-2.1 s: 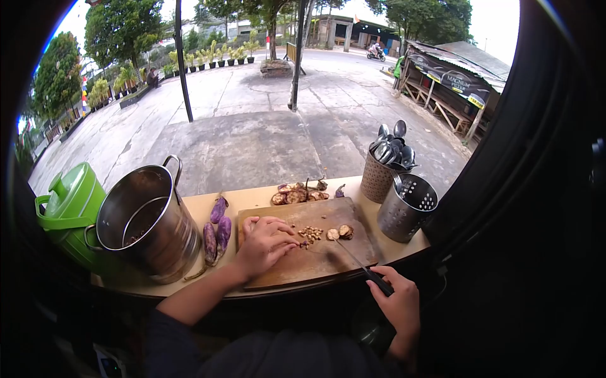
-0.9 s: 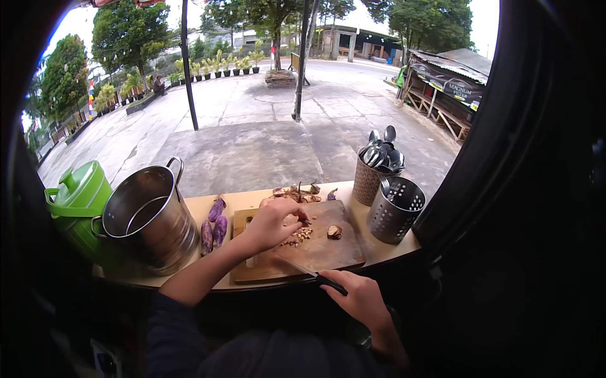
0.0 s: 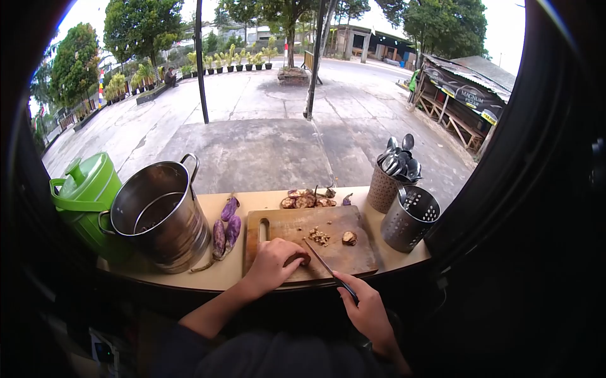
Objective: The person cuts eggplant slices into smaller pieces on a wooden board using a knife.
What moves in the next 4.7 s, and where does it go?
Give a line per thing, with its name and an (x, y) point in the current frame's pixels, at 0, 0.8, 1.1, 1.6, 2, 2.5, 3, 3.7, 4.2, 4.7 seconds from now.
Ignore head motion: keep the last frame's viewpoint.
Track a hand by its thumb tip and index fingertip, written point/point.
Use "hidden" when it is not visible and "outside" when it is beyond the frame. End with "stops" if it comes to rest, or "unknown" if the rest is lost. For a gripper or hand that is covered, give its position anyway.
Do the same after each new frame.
black-handled kitchen knife: (330, 271) (313, 280) (311, 278) (311, 275) (308, 268) (308, 274) (307, 272) (306, 268) (308, 278) (305, 272)
left hand: (301, 262)/(302, 254) (296, 264)/(295, 256) (296, 263)/(296, 256) (296, 263)/(295, 258) (296, 263)/(294, 258) (295, 263)/(294, 258) stops
right hand: (339, 289)/(337, 274) (320, 298)/(318, 279) (317, 298)/(316, 281) (318, 292)/(318, 278) (314, 286)/(314, 272) (315, 293)/(314, 277) stops

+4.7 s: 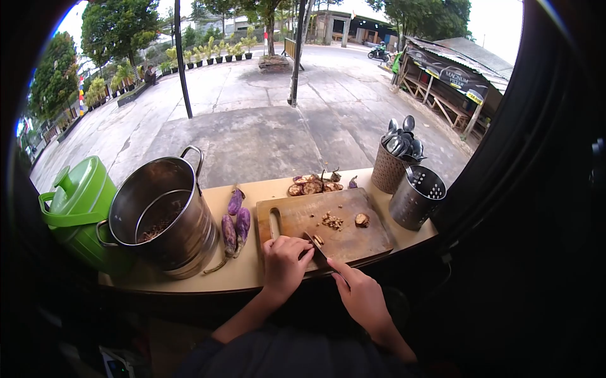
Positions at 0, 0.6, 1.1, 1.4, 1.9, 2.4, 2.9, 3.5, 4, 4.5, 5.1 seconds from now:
black-handled kitchen knife: (327, 259) (328, 260) (328, 261) (322, 256) (324, 257) (322, 255) (321, 253) (329, 262) (323, 263) (348, 269) (335, 273)
pale round eggplant slice: (315, 242) (315, 242) (315, 242) (314, 242) (313, 243) (313, 243) (313, 242) (315, 242) (315, 242) (313, 244) (302, 251)
left hand: (311, 251)/(308, 248) (310, 252)/(308, 246) (308, 250)/(306, 247) (308, 250)/(305, 246) (303, 250)/(301, 244) (303, 248)/(301, 246) (304, 248)/(301, 246) (304, 247)/(303, 234) (304, 254)/(313, 243) (304, 250)/(310, 240) (304, 258)/(299, 250)
right hand: (335, 277)/(332, 263) (335, 273)/(333, 259) (333, 272)/(331, 258) (330, 269)/(327, 254) (332, 273)/(330, 257) (330, 269)/(327, 255) (328, 269)/(326, 253) (336, 277)/(335, 257) (332, 280)/(328, 261) (356, 284)/(357, 267) (347, 292)/(346, 274)

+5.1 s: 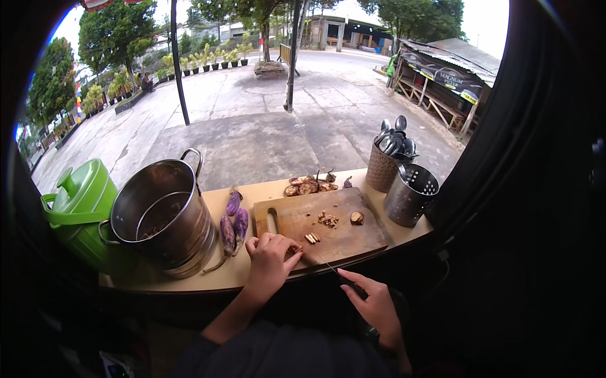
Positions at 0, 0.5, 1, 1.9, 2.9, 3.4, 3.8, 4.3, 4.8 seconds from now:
black-handled kitchen knife: (331, 268) (325, 266) (324, 266) (320, 267) (321, 264) (319, 264) (320, 263) (310, 259) (316, 264)
right hand: (344, 287)/(342, 269) (336, 283)/(335, 266) (333, 282)/(333, 265) (333, 285)/(328, 269) (328, 276)/(325, 261) (326, 278)/(323, 263) (327, 277)/(326, 262) (320, 276)/(317, 261) (324, 279)/(322, 264)

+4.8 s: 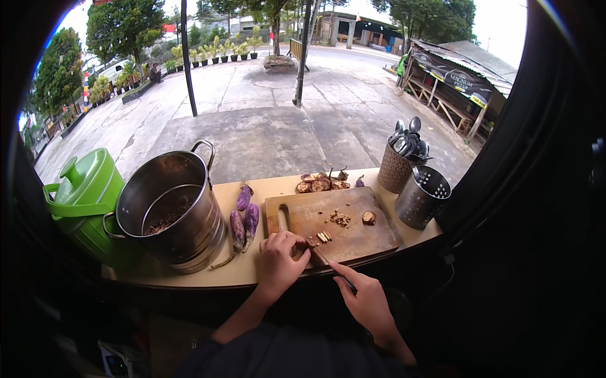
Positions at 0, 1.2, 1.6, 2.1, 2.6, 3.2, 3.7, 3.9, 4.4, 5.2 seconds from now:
black-handled kitchen knife: (329, 264) (322, 259) (314, 252) (326, 253) (325, 255) (320, 252) (334, 249) (336, 258) (333, 265) (336, 269)
pale round eggplant slice: (309, 244) (305, 244) (306, 243) (308, 242) (309, 242) (310, 241) (313, 242) (313, 242) (318, 238) (321, 238)
left hand: (307, 251)/(302, 244) (305, 251)/(300, 245) (304, 250)/(300, 245) (305, 249)/(301, 242) (307, 251)/(303, 244) (309, 250)/(305, 243) (306, 246)/(305, 241) (301, 242)/(304, 235) (318, 236)/(319, 231) (320, 240)/(320, 235)
right hand: (336, 279)/(334, 264) (330, 275)/(327, 260) (322, 267)/(319, 252) (332, 266)/(330, 250) (333, 271)/(330, 254) (326, 266)/(323, 250) (339, 264)/(337, 246) (340, 268)/(343, 252) (337, 279)/(345, 266) (340, 285)/(347, 272)

